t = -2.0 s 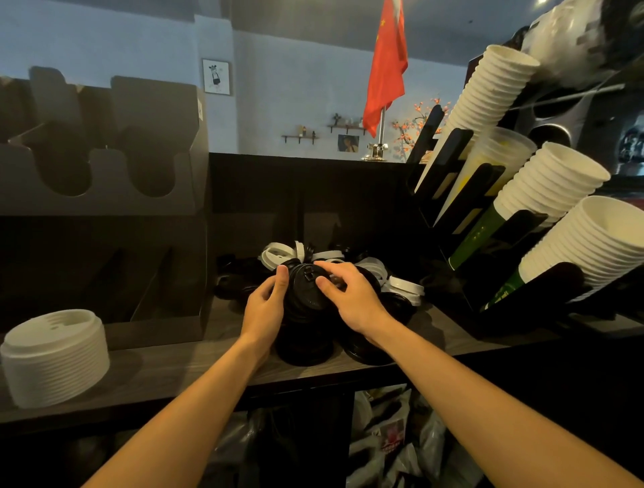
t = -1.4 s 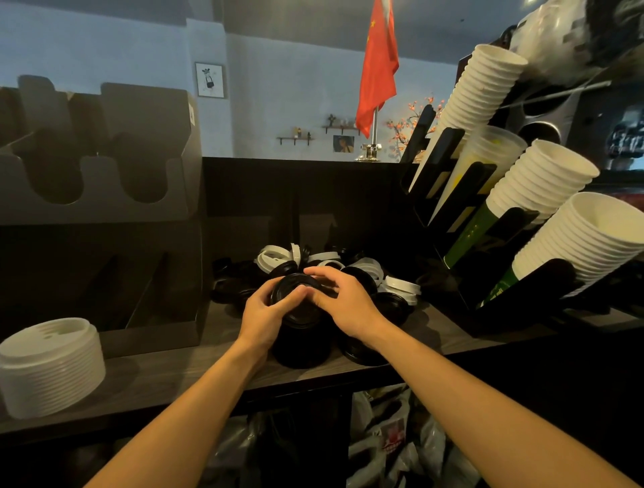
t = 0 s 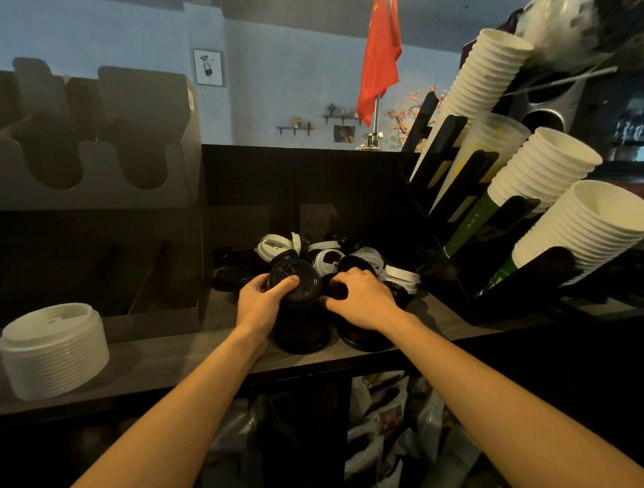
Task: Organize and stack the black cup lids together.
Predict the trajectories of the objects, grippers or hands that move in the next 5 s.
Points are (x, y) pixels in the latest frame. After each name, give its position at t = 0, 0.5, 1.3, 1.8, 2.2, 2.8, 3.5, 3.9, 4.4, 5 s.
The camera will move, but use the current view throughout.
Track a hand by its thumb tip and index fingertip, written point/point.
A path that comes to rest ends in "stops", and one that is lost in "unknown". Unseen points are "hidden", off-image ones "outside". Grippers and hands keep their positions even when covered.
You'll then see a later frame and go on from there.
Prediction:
stack of black cup lids: (295, 285) (282, 278) (303, 288) (302, 285) (271, 295) (152, 342) (151, 353) (159, 348) stops
black cup lid: (340, 291) (327, 266) (319, 274) hidden hidden hidden hidden hidden hidden hidden
small stack of black cup lids: (301, 335) (301, 335) (301, 335) (301, 335) (301, 335) (301, 335) (301, 335) (301, 335) (309, 332) (285, 302)
black cup lid: (364, 336) (364, 336) (364, 336) (364, 336) (364, 336) (364, 336) (364, 336) (364, 336) (365, 329) (342, 296)
left hand: (296, 276)/(290, 272) (289, 273)/(279, 270) (304, 267)/(308, 270) (300, 270)/(304, 268) (264, 276)/(269, 277) (154, 326)/(143, 315) (148, 332)/(153, 325) (201, 325)/(194, 318) (320, 325)/(302, 306) (305, 304)/(278, 268)
right hand: (321, 296)/(332, 275) (338, 250)/(335, 240) (325, 262)/(315, 242) (306, 265)/(306, 250) (271, 271)/(283, 257) (175, 311)/(191, 310) (161, 337)/(187, 313) (223, 343)/(219, 313) (347, 326)/(361, 301) (324, 301)/(357, 262)

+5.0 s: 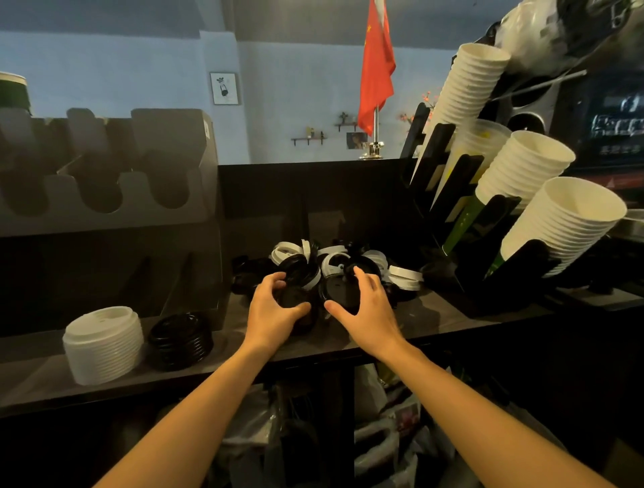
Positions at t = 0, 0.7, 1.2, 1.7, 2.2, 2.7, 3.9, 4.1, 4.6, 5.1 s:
small stack of black cup lids: (293, 302) (313, 290) (316, 292) (319, 294) (318, 301) (307, 299) (292, 294) stops
black cup lid: (341, 294) (325, 288) hidden hidden hidden hidden hidden hidden hidden hidden
black cup lid: hidden hidden hidden hidden (369, 301) (347, 293) (335, 322) stops
left hand: (310, 303)/(286, 272) (310, 286)/(304, 287) (311, 298)/(311, 280) (316, 287)/(319, 283) (321, 291)/(320, 289) (311, 289)/(305, 286) (291, 282)/(288, 283) (289, 280)/(287, 282) (282, 280)/(281, 284) (284, 282)/(285, 283)
right hand: (326, 299)/(357, 264) (307, 311)/(330, 265) (313, 293)/(325, 270) (329, 288)/(332, 274) (352, 298)/(364, 283) (355, 271)/(352, 265) (343, 294)/(353, 288) (339, 285)/(344, 274) (321, 300)/(327, 287) (317, 279)/(331, 278)

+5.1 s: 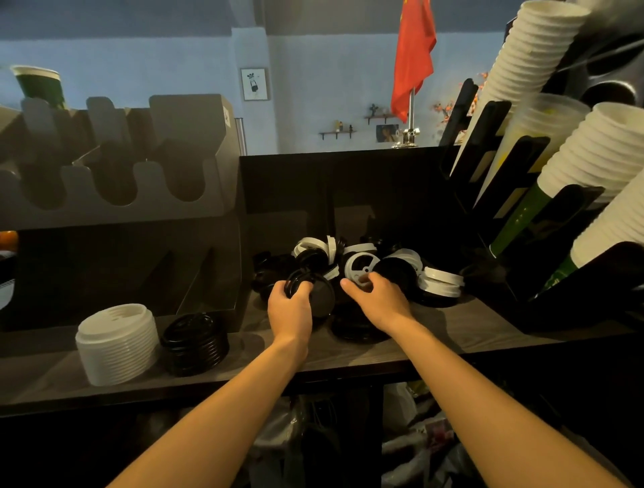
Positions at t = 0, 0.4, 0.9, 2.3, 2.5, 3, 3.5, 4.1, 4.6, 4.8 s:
small stack of black cup lids: (312, 295) (313, 294) (310, 284) (331, 292) (330, 293) (311, 280) (302, 282) (293, 280) (284, 280) (291, 285)
black cup lid: (393, 277) (346, 287) (351, 272) (340, 292) hidden hidden hidden hidden hidden hidden
black cup lid: hidden hidden hidden hidden hidden (311, 318) (311, 318) (312, 318) (328, 282) (335, 271)
left hand: (307, 282)/(308, 284) (307, 282)/(309, 285) (307, 278)/(306, 283) (331, 285)/(329, 277) (330, 284)/(329, 279) (308, 266)/(309, 265) (294, 271)/(297, 272) (281, 268)/(275, 274) (272, 272)/(259, 280) (283, 273)/(267, 276)
right hand: (342, 280)/(359, 279) (349, 293)/(357, 274) (373, 270)/(374, 255) (353, 282)/(350, 273) (352, 285)/(350, 278) (365, 272)/(360, 276) (338, 293)/(340, 292) (294, 326)/(309, 305) (317, 300)/(328, 256) (322, 288)/(343, 246)

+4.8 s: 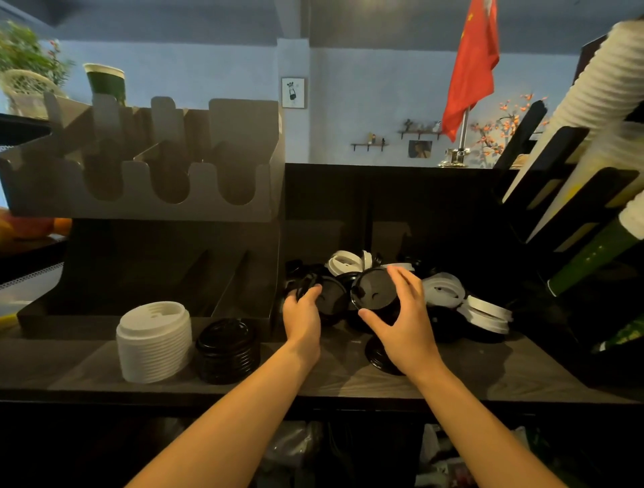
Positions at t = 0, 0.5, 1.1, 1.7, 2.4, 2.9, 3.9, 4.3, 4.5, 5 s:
small stack of black cup lids: (325, 299) (329, 299) (324, 296) (330, 299) (329, 299) (336, 300) (343, 299) (355, 300) (355, 298) (361, 291)
black cup lid: (374, 291) (374, 304) (363, 316) (348, 350) stops
black cup lid: hidden hidden hidden (385, 309) (376, 303) (359, 296) (356, 301) hidden hidden hidden
left hand: (319, 286)/(300, 287) (320, 282)/(310, 284) (316, 284)/(304, 285) (327, 287)/(321, 284) (325, 286)/(322, 282) (336, 282)/(337, 283) (350, 288)/(349, 285) (354, 299)/(353, 285) (353, 300)/(354, 282) (361, 286)/(359, 274)
right hand: (361, 308)/(386, 266) (355, 305)/(381, 280) (344, 323)/(370, 298) (370, 298)/(376, 300) (358, 309)/(381, 285) (353, 321)/(366, 265) (354, 324)/(359, 270) (366, 298)/(367, 271) (366, 301)/(370, 272) (381, 282)/(381, 271)

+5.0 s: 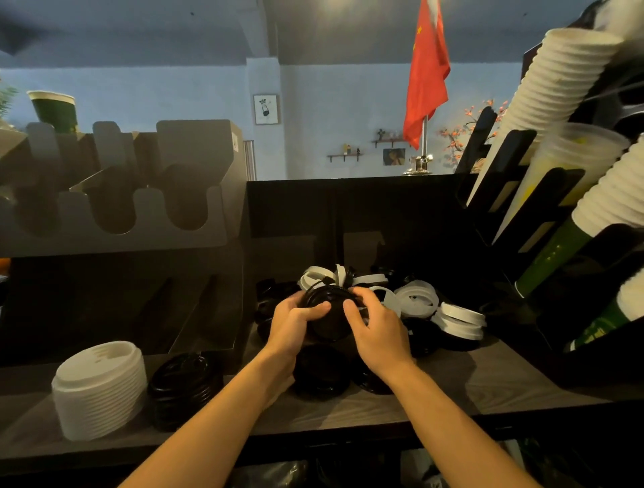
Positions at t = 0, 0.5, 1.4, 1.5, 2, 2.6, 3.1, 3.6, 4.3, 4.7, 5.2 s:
small stack of black cup lids: (329, 310) (317, 296) (313, 297) (309, 295) (310, 291) (321, 290) (325, 290) (307, 294) stops
black cup lid: hidden (355, 285) (354, 284) (351, 284) (330, 286) (329, 289) hidden hidden hidden hidden hidden
black cup lid: hidden hidden hidden hidden hidden hidden hidden (332, 322) (341, 313) (337, 318) (349, 281)
left hand: (328, 304)/(327, 291) (315, 288)/(308, 276) (308, 284)/(297, 278) (303, 284)/(293, 278) (303, 286)/(306, 276) (313, 279)/(318, 274) (320, 290)/(320, 274) (300, 286)/(291, 278) (297, 286)/(289, 279) (297, 286)/(288, 279) (307, 285)/(294, 278)
right hand: (348, 299)/(349, 286) (352, 283)/(348, 277) (341, 292)/(371, 261) (338, 292)/(367, 263) (317, 301)/(337, 262) (315, 304)/(334, 259) (326, 291)/(332, 260) (320, 328)/(328, 301) (334, 314)/(337, 312) (336, 320)/(330, 304) (363, 273)/(360, 264)

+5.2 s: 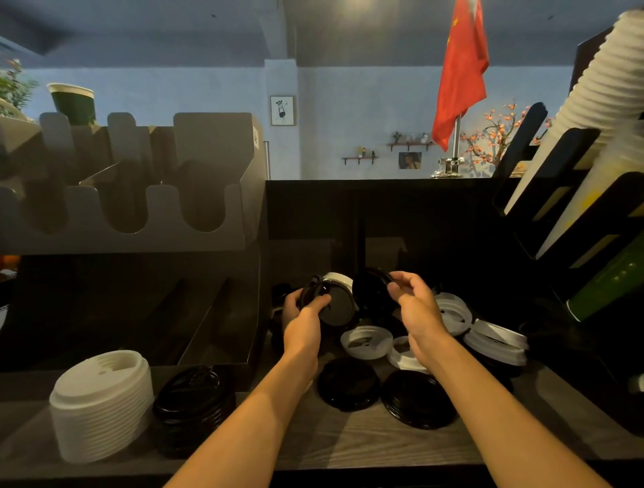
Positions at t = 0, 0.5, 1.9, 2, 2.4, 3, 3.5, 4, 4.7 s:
black cup lid: (348, 383) (348, 383) (348, 383) (348, 383) (348, 383) (348, 383) (348, 383) (348, 383) (328, 416)
black cup lid: (375, 292) (369, 327) (366, 343) (366, 344) (358, 344) (366, 296) (366, 293) (361, 339) hidden
left hand: (329, 295)/(315, 286) (312, 294)/(298, 288) (321, 298)/(314, 286) (321, 299)/(315, 287) (324, 298)/(318, 289) (317, 294)/(307, 286) (316, 293)/(303, 287) (333, 288)/(316, 281) (330, 289)/(321, 283)
right hand: (391, 284)/(388, 275) (393, 305)/(370, 296) (383, 333)/(351, 326) (386, 334)/(351, 327) (362, 334)/(352, 330) (382, 288)/(380, 291) (397, 287)/(385, 281) (375, 306)/(373, 304) (318, 412)/(327, 387)

